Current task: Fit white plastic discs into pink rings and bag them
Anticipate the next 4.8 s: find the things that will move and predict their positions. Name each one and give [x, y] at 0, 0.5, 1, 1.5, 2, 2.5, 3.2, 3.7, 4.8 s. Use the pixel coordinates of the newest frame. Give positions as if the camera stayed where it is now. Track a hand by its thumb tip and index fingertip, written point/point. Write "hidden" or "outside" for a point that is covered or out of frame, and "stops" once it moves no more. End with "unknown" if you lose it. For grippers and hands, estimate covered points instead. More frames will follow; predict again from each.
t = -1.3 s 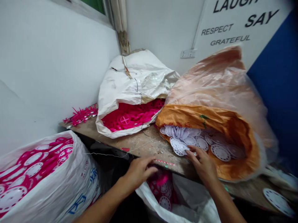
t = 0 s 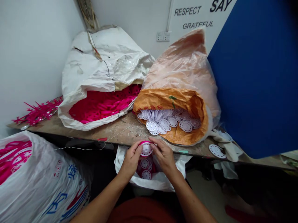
white plastic disc: hidden hidden hidden [151, 130] [156, 124] [142, 149] [142, 149] [143, 161] hidden
pink spoked ring: hidden hidden hidden hidden [93, 117] [142, 146] [141, 149] [143, 160] hidden
left hand: [142, 144]/[146, 141] [145, 154]/[144, 148] [143, 154]/[143, 147] [94, 117]/[97, 114] [99, 119]/[100, 120] [139, 146]/[141, 141] [144, 155]/[142, 147] [138, 160]/[139, 150] [100, 109]/[100, 110]
right hand: [151, 145]/[147, 141] [149, 152]/[149, 145] [146, 151]/[145, 142] [149, 129]/[149, 125] [159, 124]/[160, 120] [148, 145]/[143, 141] [148, 147]/[146, 145] [161, 132]/[160, 131] [164, 132]/[165, 133]

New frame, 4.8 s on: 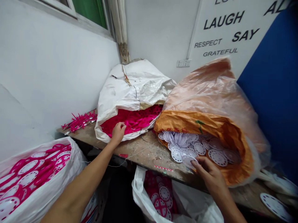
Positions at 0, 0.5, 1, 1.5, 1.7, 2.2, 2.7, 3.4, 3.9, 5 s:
white plastic disc: [189, 162] [172, 173] [172, 179] [161, 184] hidden hidden hidden hidden hidden hidden
pink spoked ring: hidden [169, 170] [171, 177] [161, 183] hidden hidden hidden hidden hidden hidden
white plastic disc: hidden hidden hidden hidden [178, 156] [182, 159] [177, 165] [172, 178] [169, 182] hidden
pink spoked ring: hidden hidden hidden hidden hidden hidden [150, 152] [171, 175] [168, 181] hidden
left hand: [127, 126]/[127, 127] [168, 170]/[168, 164] [172, 181]/[169, 170] [160, 187]/[162, 173] [136, 145]/[138, 140] [129, 134]/[131, 127] [148, 150]/[143, 149] [170, 174]/[169, 166] [168, 189]/[168, 176] [131, 141]/[133, 142]
right hand: [193, 162]/[194, 163] [179, 173]/[175, 165] [181, 178]/[175, 172] [177, 165]/[174, 161] [178, 156]/[177, 149] [182, 160]/[185, 158] [180, 166]/[180, 158] [180, 173]/[174, 168] [179, 177]/[176, 168] [186, 159]/[186, 158]

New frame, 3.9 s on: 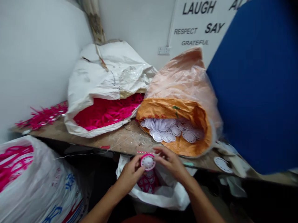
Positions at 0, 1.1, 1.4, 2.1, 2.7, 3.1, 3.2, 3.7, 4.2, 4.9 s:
white plastic disc: hidden [162, 140] [152, 147] [150, 156] [137, 180] hidden hidden hidden hidden hidden
pink spoked ring: hidden [112, 125] [143, 147] [150, 155] [137, 180] hidden hidden hidden hidden hidden
white plastic disc: hidden hidden hidden hidden [165, 136] [169, 136] [169, 136] [170, 136] [170, 136] [153, 159]
pink spoked ring: hidden hidden hidden hidden hidden hidden hidden hidden [104, 125] [152, 156]
left hand: [147, 168]/[148, 158] [111, 132]/[113, 132] [139, 149]/[139, 151] [149, 160]/[148, 151] [124, 143]/[126, 137] [106, 125]/[109, 126] [105, 127]/[108, 128] [104, 128]/[106, 129] [110, 127]/[111, 127] [151, 155]/[153, 149]
right hand: [157, 156]/[155, 149] [163, 140]/[163, 140] [155, 146]/[155, 140] [155, 155]/[152, 150] [167, 137]/[168, 133] [169, 137]/[171, 131] [168, 137]/[171, 131] [170, 138]/[172, 131] [169, 137]/[172, 129] [158, 153]/[152, 149]

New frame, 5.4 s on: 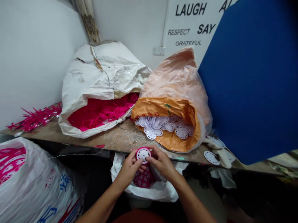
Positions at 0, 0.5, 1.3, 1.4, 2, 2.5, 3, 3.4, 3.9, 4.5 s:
white plastic disc: hidden hidden [151, 136] [145, 139] [143, 155] [141, 157] hidden hidden hidden hidden
pink spoked ring: hidden hidden [117, 131] [127, 139] [142, 152] [140, 157] hidden hidden hidden hidden
white plastic disc: hidden hidden hidden hidden hidden hidden [158, 134] [164, 131] [149, 146] [143, 156]
pink spoked ring: hidden hidden hidden hidden hidden hidden hidden [108, 126] [138, 149] [143, 153]
left hand: [145, 159]/[144, 152] [107, 124]/[110, 122] [114, 130]/[114, 130] [124, 139]/[124, 137] [140, 151]/[143, 147] [139, 160]/[140, 151] [93, 122]/[93, 119] [106, 132]/[109, 130] [140, 150]/[137, 143] [141, 153]/[143, 148]
right hand: [148, 156]/[146, 148] [151, 136]/[151, 132] [154, 136]/[154, 132] [151, 139]/[150, 134] [148, 151]/[144, 147] [152, 146]/[150, 142] [156, 135]/[158, 132] [162, 131]/[165, 125] [151, 149]/[151, 137] [148, 150]/[144, 148]

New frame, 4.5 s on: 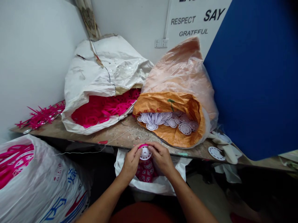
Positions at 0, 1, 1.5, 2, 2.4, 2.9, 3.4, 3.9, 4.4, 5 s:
white plastic disc: hidden [155, 128] [160, 129] [165, 134] [150, 139] [146, 147] [146, 149] [147, 164] [141, 172] [141, 172]
pink spoked ring: hidden hidden hidden hidden [142, 142] [145, 145] [146, 148] [148, 163] [141, 172] [141, 172]
white plastic disc: hidden hidden hidden hidden hidden hidden hidden hidden [157, 124] [165, 133]
left hand: [143, 149]/[145, 145] [89, 125]/[92, 124] [86, 126]/[87, 126] [88, 128]/[92, 126] [136, 149]/[141, 147] [145, 145]/[145, 140] [145, 152]/[144, 146] [129, 148]/[131, 140] [84, 130]/[89, 130] [78, 136]/[85, 128]
right hand: [150, 146]/[146, 144] [150, 127]/[153, 125] [157, 129]/[160, 123] [163, 134]/[166, 128] [151, 139]/[152, 135] [151, 147]/[148, 137] [149, 148]/[147, 142] [154, 130]/[155, 127] [158, 125]/[158, 125] [169, 132]/[168, 132]

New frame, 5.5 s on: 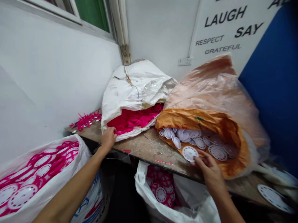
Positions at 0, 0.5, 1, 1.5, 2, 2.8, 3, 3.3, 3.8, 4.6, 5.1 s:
white plastic disc: [190, 154] [171, 164] [169, 170] [169, 172] [172, 181] [161, 194] [161, 194] [161, 194] [161, 194] hidden hidden
pink spoked ring: [115, 131] [164, 164] [168, 169] [168, 171] [172, 180] [161, 194] [161, 194] [161, 194] [161, 194] hidden hidden
white plastic disc: hidden hidden hidden hidden hidden [180, 142] [176, 148] [171, 160] [167, 170] [159, 193] [159, 193]
pink spoked ring: hidden hidden hidden hidden hidden hidden [131, 139] [162, 162] [166, 167] [159, 193] [159, 193]
left hand: [115, 133]/[115, 131] [169, 164]/[168, 158] [169, 168]/[169, 161] [171, 175]/[168, 164] [166, 179]/[166, 165] [114, 128]/[115, 127] [130, 138]/[129, 137] [165, 159]/[163, 154] [167, 165]/[168, 159] [127, 138]/[129, 132] [120, 131]/[122, 129]
right hand: [193, 156]/[194, 151] [180, 167]/[177, 158] [179, 167]/[174, 164] [177, 168]/[174, 168] [182, 156]/[180, 155] [179, 141]/[181, 139] [177, 147]/[180, 143] [175, 160]/[175, 153] [175, 164]/[171, 161] [168, 151]/[168, 144] [175, 147]/[174, 145]

